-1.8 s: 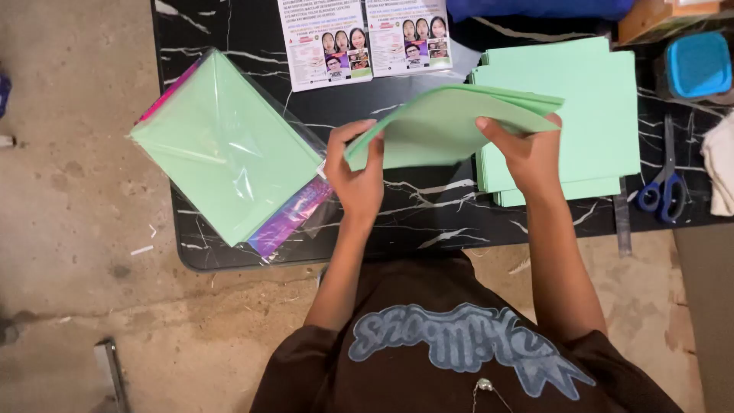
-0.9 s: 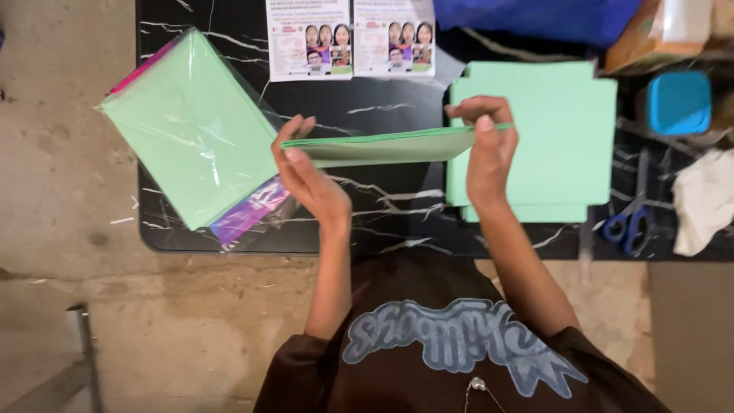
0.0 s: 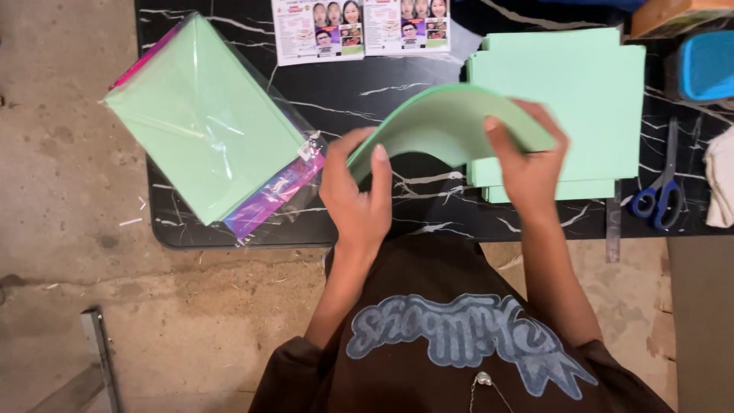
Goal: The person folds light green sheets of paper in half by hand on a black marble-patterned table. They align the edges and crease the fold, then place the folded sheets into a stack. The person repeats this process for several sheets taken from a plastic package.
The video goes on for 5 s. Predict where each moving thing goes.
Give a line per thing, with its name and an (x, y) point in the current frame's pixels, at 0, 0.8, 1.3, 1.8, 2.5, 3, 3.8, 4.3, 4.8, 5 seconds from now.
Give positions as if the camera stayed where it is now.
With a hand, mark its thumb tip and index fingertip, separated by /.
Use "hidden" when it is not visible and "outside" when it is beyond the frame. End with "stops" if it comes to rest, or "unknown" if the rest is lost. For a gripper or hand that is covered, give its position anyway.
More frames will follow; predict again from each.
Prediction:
bunch of light green paper sheets: (447, 123) (402, 163) (426, 162) (434, 127) (409, 157) (407, 164) (399, 159) (402, 162) (396, 158) (398, 157)
left hand: (372, 145)/(362, 131) (356, 168)/(346, 156) (365, 167)/(344, 147) (379, 166)/(353, 147) (373, 204)/(357, 184) (355, 196)/(346, 194) (353, 205)/(345, 197) (368, 131)/(340, 121) (367, 131)/(361, 126) (376, 140)/(373, 136)
right hand: (497, 117)/(510, 102) (445, 162)/(448, 142) (472, 158)/(494, 113) (453, 157)/(456, 138) (440, 211)/(445, 191) (449, 222)/(480, 240) (405, 127)/(403, 113) (417, 147)/(414, 140) (411, 134)/(405, 118) (397, 124)/(394, 108)

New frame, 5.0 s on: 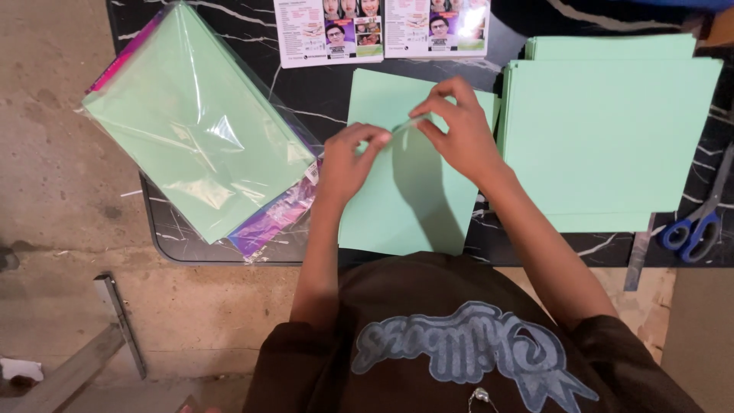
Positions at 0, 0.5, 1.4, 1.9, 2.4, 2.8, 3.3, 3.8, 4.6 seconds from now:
left hand: (388, 141)/(385, 133) (377, 113)/(354, 107) (381, 121)/(355, 100) (373, 127)/(375, 113) (373, 119)/(365, 111) (373, 132)/(381, 117) (376, 129)/(364, 93) (382, 141)/(375, 108) (384, 148)/(382, 119)
right hand: (416, 126)/(414, 108) (434, 149)/(427, 134) (430, 139)/(418, 129) (407, 117)/(399, 94) (423, 125)/(419, 109) (415, 126)/(408, 114) (427, 128)/(430, 110) (426, 138)/(418, 131) (418, 144)/(414, 133)

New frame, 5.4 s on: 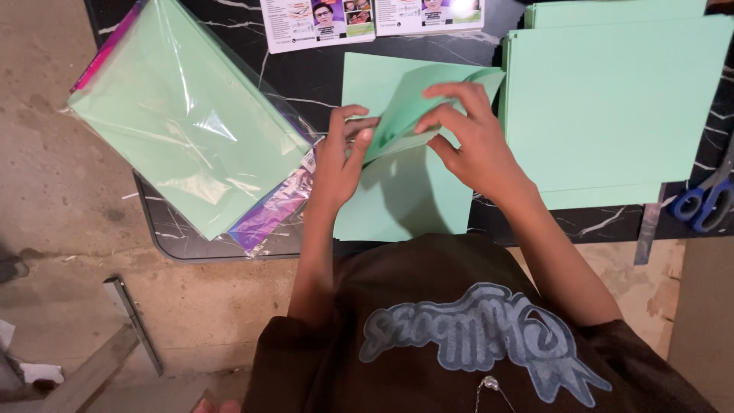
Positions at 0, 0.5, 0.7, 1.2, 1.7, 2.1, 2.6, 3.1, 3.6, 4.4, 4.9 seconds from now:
left hand: (365, 127)/(367, 116) (382, 104)/(341, 79) (381, 113)/(359, 107) (379, 106)/(362, 102) (396, 130)/(399, 124) (373, 94)/(345, 73) (371, 96)/(347, 87) (362, 98)/(357, 94) (365, 94)/(356, 94) (370, 119)/(356, 88) (364, 115)/(365, 103)
right hand: (428, 141)/(423, 132) (435, 144)/(431, 138) (434, 146)/(430, 140) (438, 145)/(431, 139) (432, 119)/(426, 77) (448, 136)/(430, 123) (444, 135)/(431, 124) (433, 131)/(423, 123) (418, 123)/(411, 117) (407, 116)/(404, 105) (406, 111)/(403, 79)

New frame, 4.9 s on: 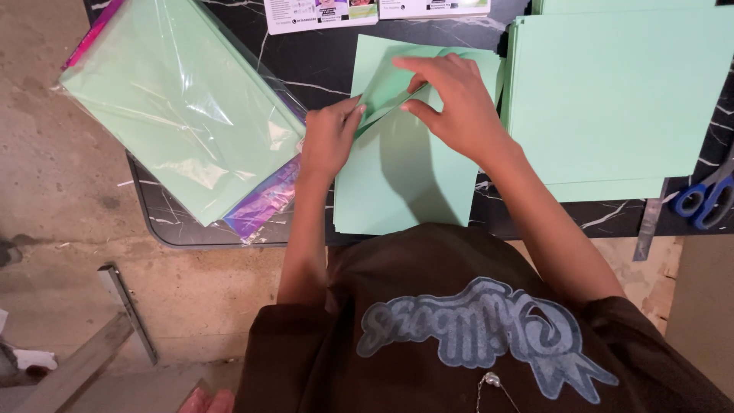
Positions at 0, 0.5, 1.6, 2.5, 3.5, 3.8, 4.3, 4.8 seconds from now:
left hand: (361, 109)/(362, 96) (374, 105)/(353, 96) (360, 103)/(349, 102) (379, 105)/(362, 96) (373, 91)/(351, 50) (373, 102)/(351, 42) (374, 87)/(356, 49) (360, 79)/(343, 63)
right hand: (404, 104)/(401, 71) (419, 115)/(412, 107) (405, 112)/(412, 98) (419, 107)/(410, 96) (424, 109)/(433, 94) (407, 90)/(402, 42) (423, 108)/(424, 94) (428, 111)/(430, 97)

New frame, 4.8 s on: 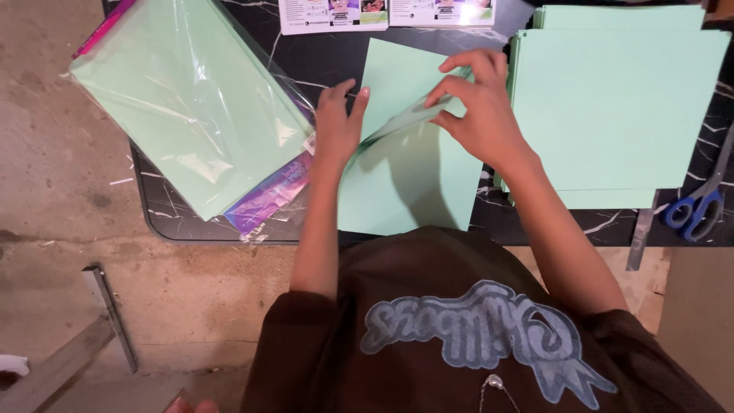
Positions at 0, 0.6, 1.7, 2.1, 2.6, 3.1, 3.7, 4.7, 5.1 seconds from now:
bunch of light green paper sheets: (416, 139) (417, 139) (421, 136) (420, 132) (466, 113) (496, 122) (514, 68) (413, 59) (525, 47)
left hand: (367, 86)/(351, 71) (405, 109)/(395, 112) (397, 86)/(376, 73) (382, 133)/(373, 111) (394, 158)/(374, 119) (418, 173)/(391, 103) (411, 88)/(394, 66) (376, 126)/(368, 115) (460, 169)/(457, 153)
right hand: (433, 117)/(435, 104) (442, 114)/(440, 101) (438, 119)/(439, 104) (433, 96)/(505, 27) (507, 148)/(528, 106) (537, 146)/(571, 93) (529, 106)/(538, 84) (472, 122)/(500, 105) (610, 124)/(624, 99)

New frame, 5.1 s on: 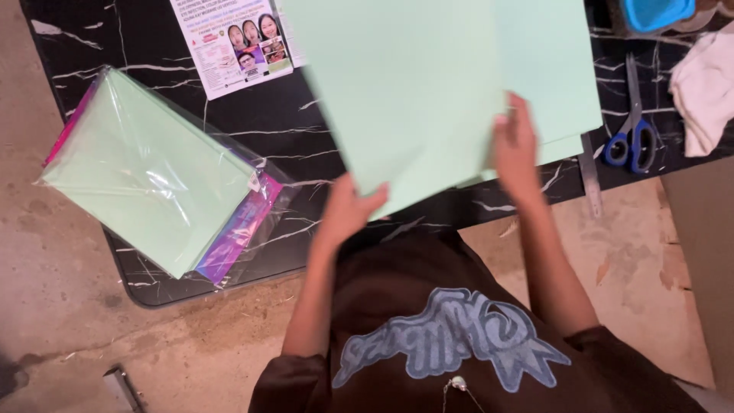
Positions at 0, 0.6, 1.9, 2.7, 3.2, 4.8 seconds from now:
bunch of light green paper sheets: (404, 78) (518, 79) (513, 84) (506, 87) (504, 83) (500, 111)
left hand: (386, 188)/(383, 175) (495, 158)/(488, 149) (437, 180)/(433, 197) (458, 190)/(455, 202) (454, 188)/(451, 203) unknown
right hand: (500, 116)/(507, 93) (592, 116)/(592, 97) (595, 121)/(604, 111) (576, 134)/(579, 148) (572, 129)/(579, 150) (516, 172)/(476, 211)

